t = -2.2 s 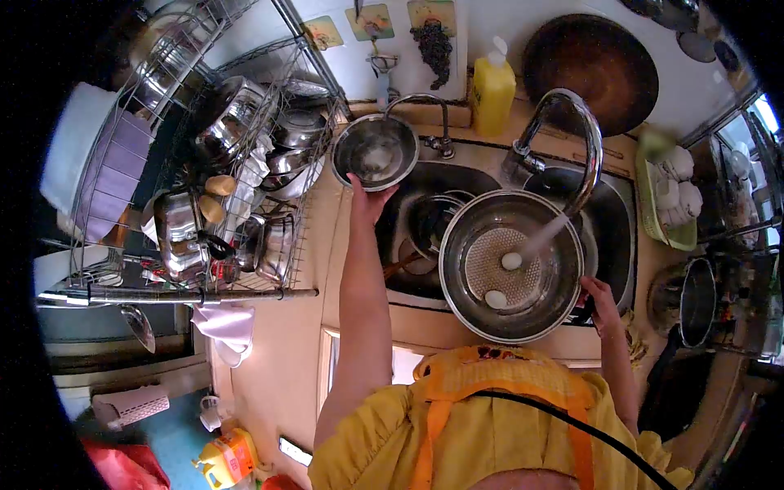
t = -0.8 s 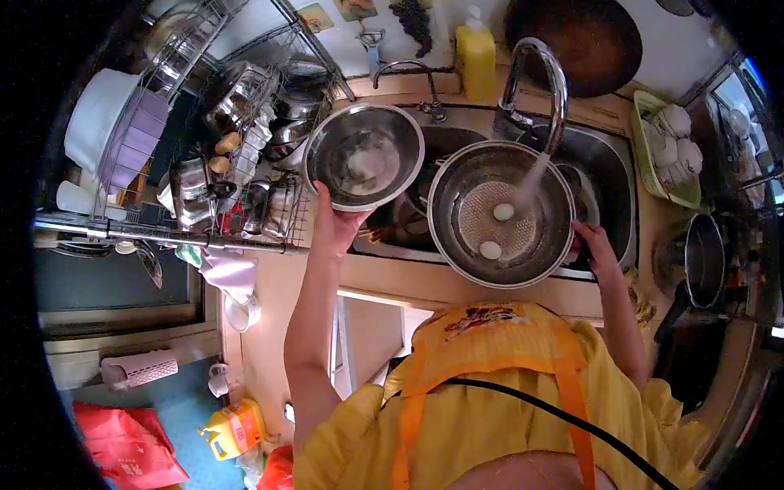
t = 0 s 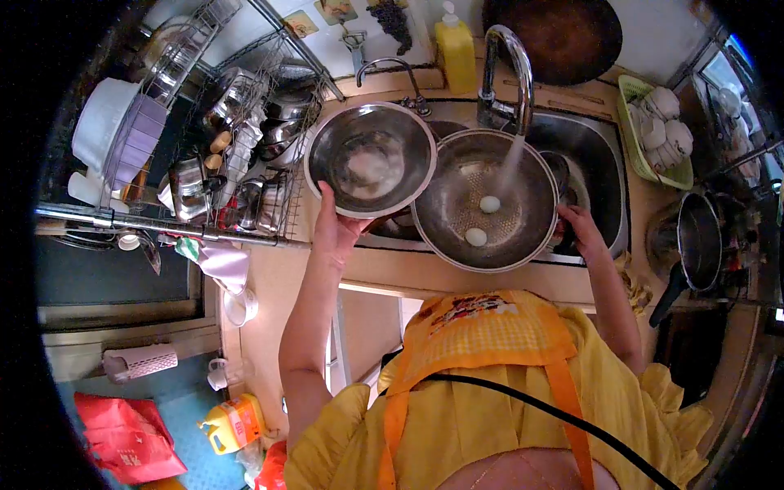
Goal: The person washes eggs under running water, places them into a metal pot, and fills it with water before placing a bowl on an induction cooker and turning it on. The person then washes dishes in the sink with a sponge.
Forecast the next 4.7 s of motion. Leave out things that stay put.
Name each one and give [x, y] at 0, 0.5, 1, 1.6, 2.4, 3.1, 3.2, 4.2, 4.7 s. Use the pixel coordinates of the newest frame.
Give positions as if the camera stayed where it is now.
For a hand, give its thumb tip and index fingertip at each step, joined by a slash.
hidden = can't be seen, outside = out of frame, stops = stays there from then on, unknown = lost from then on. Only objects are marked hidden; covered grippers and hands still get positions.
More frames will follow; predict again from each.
small steel bowl: [370, 160] [373, 158] [383, 160] [377, 172] [355, 225] [344, 265] [344, 266] [346, 255] [346, 253]
left hand: [322, 183]/[350, 177] [322, 182]/[351, 174] [328, 184]/[362, 176] [325, 203]/[360, 194] [318, 259]/[348, 243] [323, 297]/[344, 280] [324, 297]/[344, 281] [329, 286]/[345, 275] [328, 282]/[346, 274]

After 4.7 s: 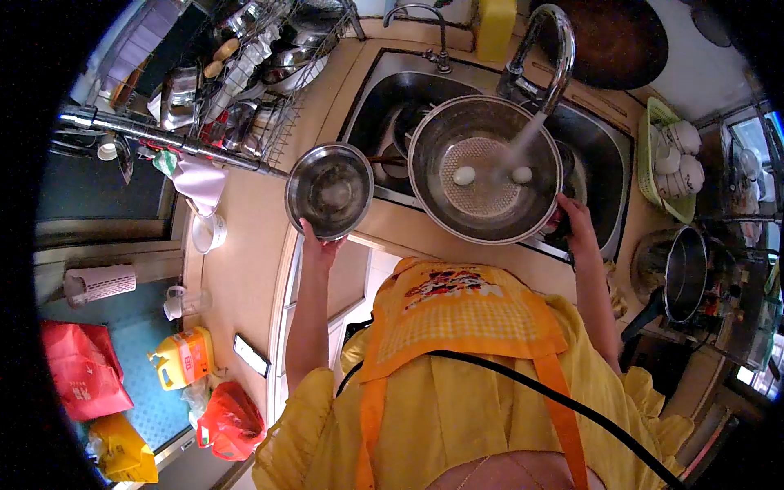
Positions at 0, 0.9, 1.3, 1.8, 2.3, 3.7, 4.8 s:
left hand: [303, 219]/[323, 214] [443, 214]/[432, 199] [446, 215]/[442, 202] [447, 216]/[447, 202] [447, 217]/[446, 206] [447, 215]/[439, 197] [447, 215]/[447, 205]
right hand: [560, 195]/[557, 202] [561, 194]/[558, 202] [561, 194]/[556, 198] [563, 195]/[559, 197] [555, 122]/[554, 116] [531, 96]/[536, 96] [535, 100]/[533, 103]

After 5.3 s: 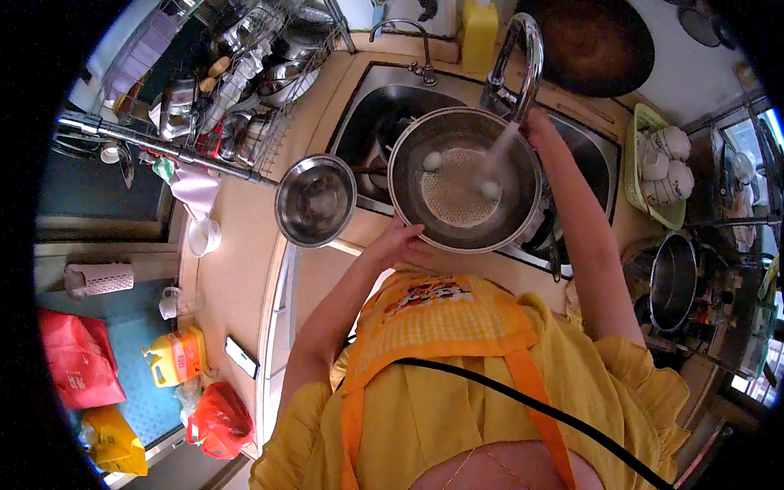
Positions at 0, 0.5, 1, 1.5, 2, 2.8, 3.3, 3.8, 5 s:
large steel pot with two black handles: [464, 180] [465, 180] [463, 179] [462, 180] [463, 185] [387, 277] [252, 326] [227, 323] [225, 306]
left hand: [423, 224]/[425, 213] [423, 226]/[424, 212] [423, 224]/[421, 211] [422, 227]/[418, 209] [422, 232]/[411, 205] [360, 360]/[334, 321] [251, 382]/[235, 358] [229, 368]/[217, 350] [215, 356]/[207, 353]
right hand: [513, 105]/[513, 109] [519, 100]/[515, 103] [517, 91]/[510, 99] [516, 116]/[512, 125] [523, 180]/[521, 160] [477, 216]/[464, 190] [291, 274]/[282, 254] [250, 286]/[249, 273] [297, 281]/[302, 276]

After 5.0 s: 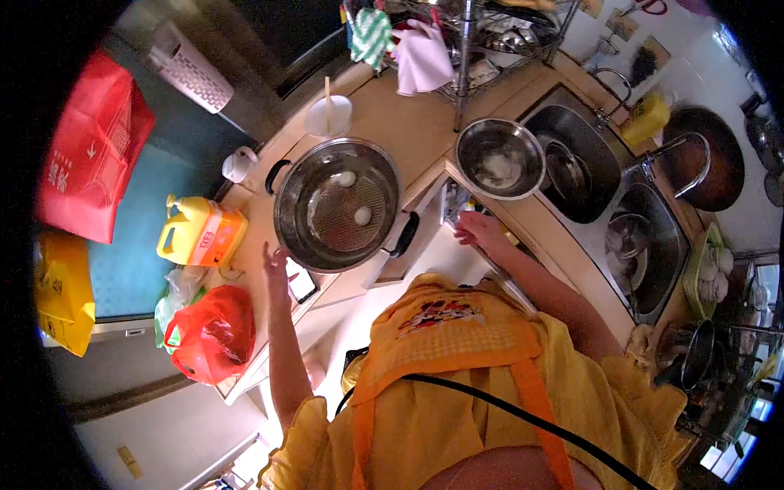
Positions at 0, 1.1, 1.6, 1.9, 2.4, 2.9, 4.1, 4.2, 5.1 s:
small steel bowl: [500, 158] [506, 161] [582, 206] [657, 302] [678, 435] [656, 459] [647, 457] stops
left hand: [282, 252]/[265, 244] [462, 166]/[460, 155] [529, 190]/[530, 177] [633, 260]/[636, 248] [687, 402]/[691, 397] [668, 436]/[671, 435] [657, 442]/[662, 435] [655, 440]/[659, 439] [649, 399]/[649, 403]
right hand: [464, 217]/[459, 216] [550, 169]/[544, 158] [620, 242]/[619, 226] [665, 349]/[669, 336] [663, 471]/[668, 464] [638, 486]/[643, 483] [608, 484]/[614, 486] [603, 477]/[611, 477] [603, 460]/[615, 458]

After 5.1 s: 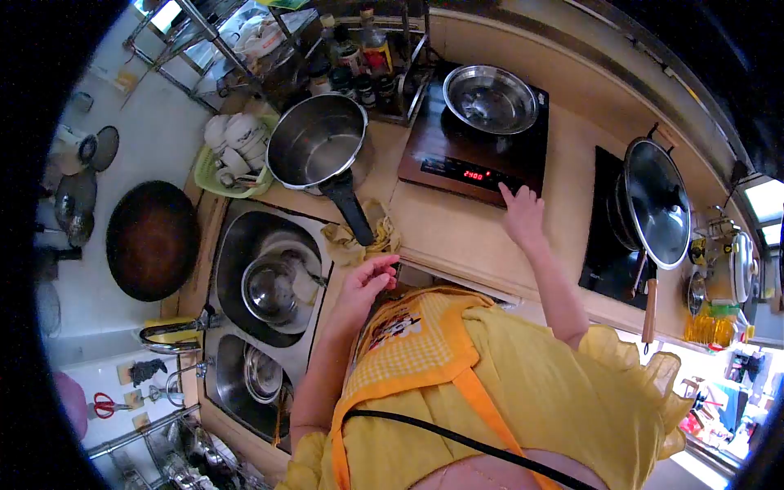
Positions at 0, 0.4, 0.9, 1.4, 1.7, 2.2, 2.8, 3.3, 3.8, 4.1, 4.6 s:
left hand: [387, 277]/[395, 260] [374, 280]/[379, 262] [365, 291]/[367, 274] [360, 301]/[363, 284] [358, 308]/[360, 292] [334, 336]/[337, 323] [306, 385]/[307, 375] [296, 389]/[294, 380] [250, 367]/[239, 359] [216, 353]/[188, 362] [218, 354]/[189, 362]
right hand: [512, 208]/[506, 185] [458, 210]/[464, 175] [445, 201]/[460, 168] [431, 215]/[437, 178] [431, 215]/[439, 179] [389, 268]/[400, 264] [296, 324]/[281, 323] [261, 317]/[246, 319] [282, 295]/[272, 294] [288, 298]/[279, 299] [266, 328]/[264, 326]

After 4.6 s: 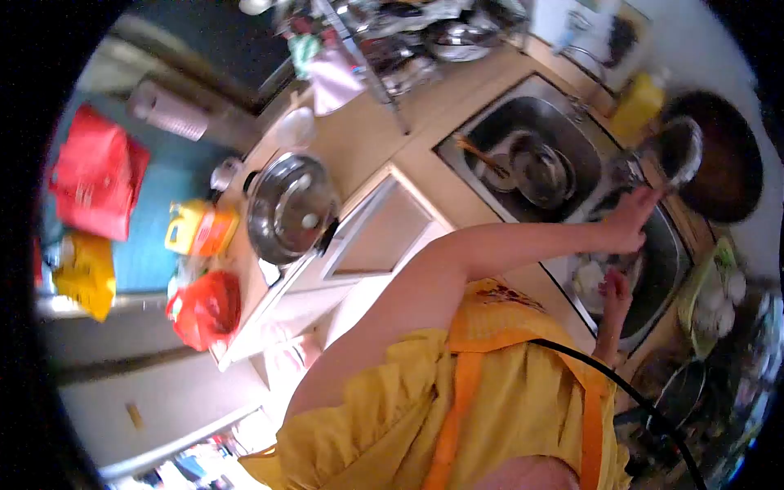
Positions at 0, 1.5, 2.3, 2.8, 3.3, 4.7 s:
chrome gooseneck faucet: [688, 132] [702, 151] [682, 151] stops
pale yellow dish sponge: [589, 284] [589, 284] [613, 259] [592, 243] [585, 267] [590, 276]
clear glass bowl: [605, 244] [605, 244] [608, 246] [605, 249] [601, 260] [594, 258]
left hand: [640, 236]/[655, 188] [670, 240]/[693, 227] [596, 238]/[608, 221] [600, 238]/[609, 222] [598, 242]/[610, 228] [602, 245]/[608, 229]
right hand: [610, 278]/[610, 270] [616, 291]/[620, 283] [607, 262]/[618, 259] [579, 253]/[578, 248] [585, 277]/[588, 267] [573, 282]/[576, 273]

